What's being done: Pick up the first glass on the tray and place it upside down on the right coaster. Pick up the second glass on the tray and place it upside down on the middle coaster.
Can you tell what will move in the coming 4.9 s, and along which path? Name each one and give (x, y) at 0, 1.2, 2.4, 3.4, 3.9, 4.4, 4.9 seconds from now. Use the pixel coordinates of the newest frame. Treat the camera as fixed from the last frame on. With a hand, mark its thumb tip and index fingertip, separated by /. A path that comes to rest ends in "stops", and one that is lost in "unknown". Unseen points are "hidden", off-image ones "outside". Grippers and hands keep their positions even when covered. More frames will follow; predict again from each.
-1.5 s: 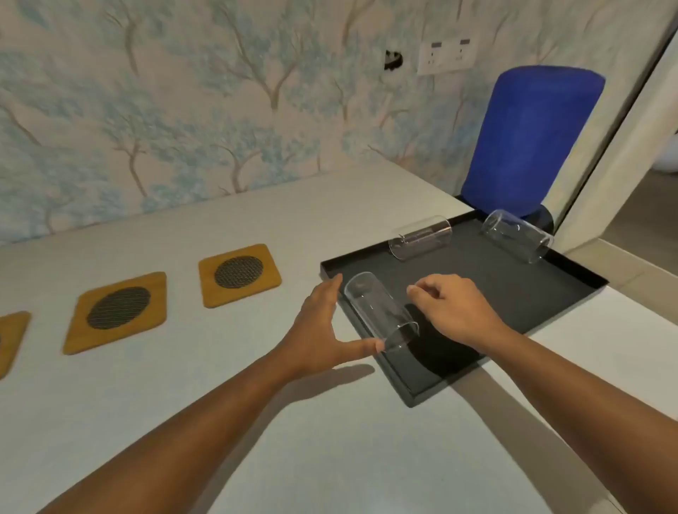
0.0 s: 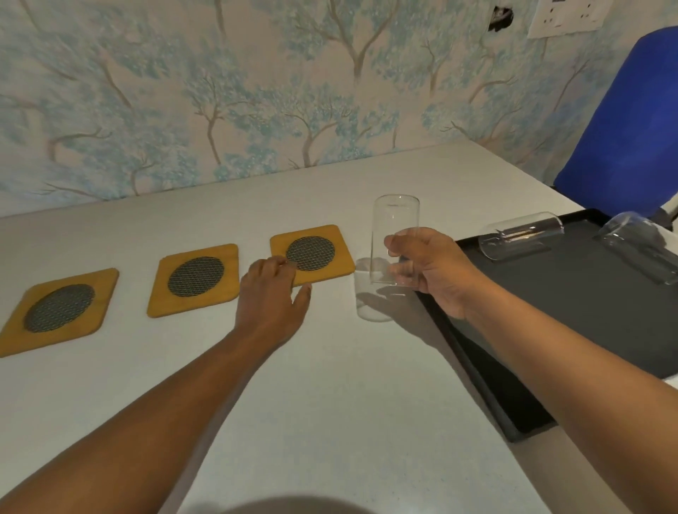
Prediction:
clear drinking glass: (394, 243) (308, 227) stops
clear drinking glass: (520, 236) (520, 236) (520, 236) (515, 240) (432, 238) (254, 258) (195, 252)
left hand: (303, 288)/(290, 280) (292, 279)/(284, 277) (369, 288)/(377, 281) (442, 288)/(429, 248) (361, 309)/(357, 290) (165, 330)/(167, 316) (149, 312)/(150, 298)
right hand: (380, 241)/(385, 243) (296, 244)/(311, 212) (479, 253)/(481, 207) (535, 248)/(503, 215) (449, 256)/(431, 212) (245, 293)/(247, 235) (174, 275)/(202, 227)

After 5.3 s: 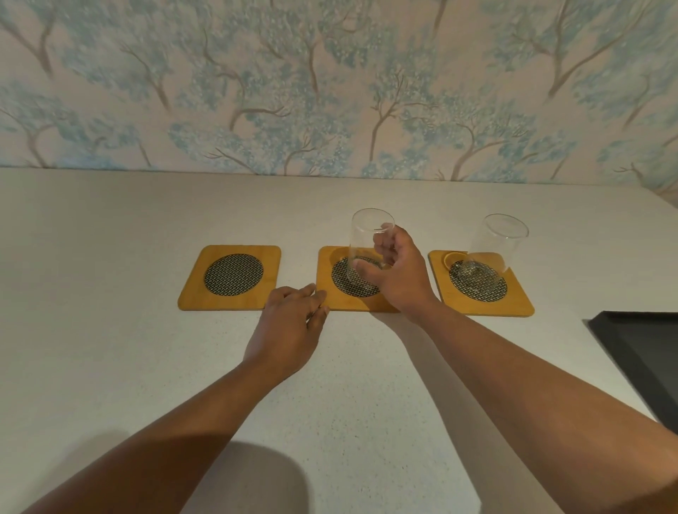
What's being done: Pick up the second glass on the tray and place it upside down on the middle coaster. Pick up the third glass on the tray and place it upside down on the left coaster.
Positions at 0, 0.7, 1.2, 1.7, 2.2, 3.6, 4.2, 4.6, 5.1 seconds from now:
clear drinking glass: outside outside outside outside outside outside outside (562, 305) (316, 293)
left hand: (321, 306)/(320, 288) (318, 308)/(322, 289) (318, 308)/(321, 289) (319, 306)/(320, 286) (368, 320)/(368, 322) outside outside/(660, 371) (405, 377)/(408, 374) (239, 316)/(202, 276)
right hand: (352, 266)/(376, 237) (350, 273)/(379, 234) (348, 273)/(377, 234) (346, 273)/(389, 231) (501, 308)/(501, 308) outside outside (541, 331)/(557, 286) (288, 315)/(313, 275)

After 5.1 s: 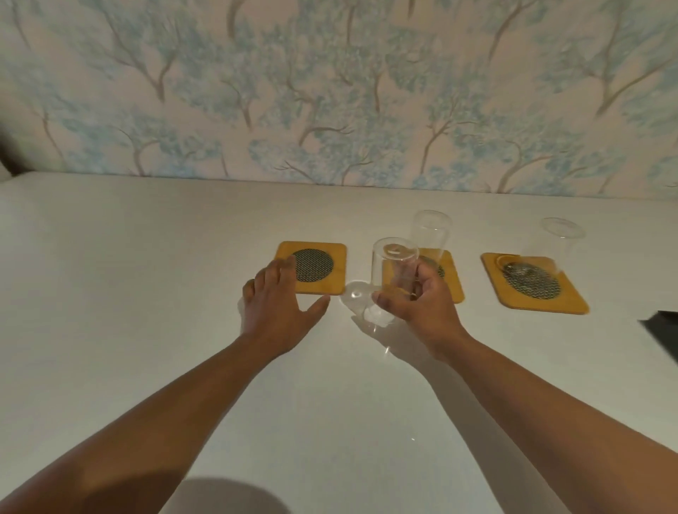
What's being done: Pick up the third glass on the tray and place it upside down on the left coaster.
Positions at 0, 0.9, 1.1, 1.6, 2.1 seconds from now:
clear drinking glass: (393, 278) (294, 229) stops
left hand: (322, 297)/(290, 263) (301, 281)/(285, 261) stops
right hand: (370, 294)/(389, 263) (296, 259)/(321, 228) (300, 268)/(320, 227) stops

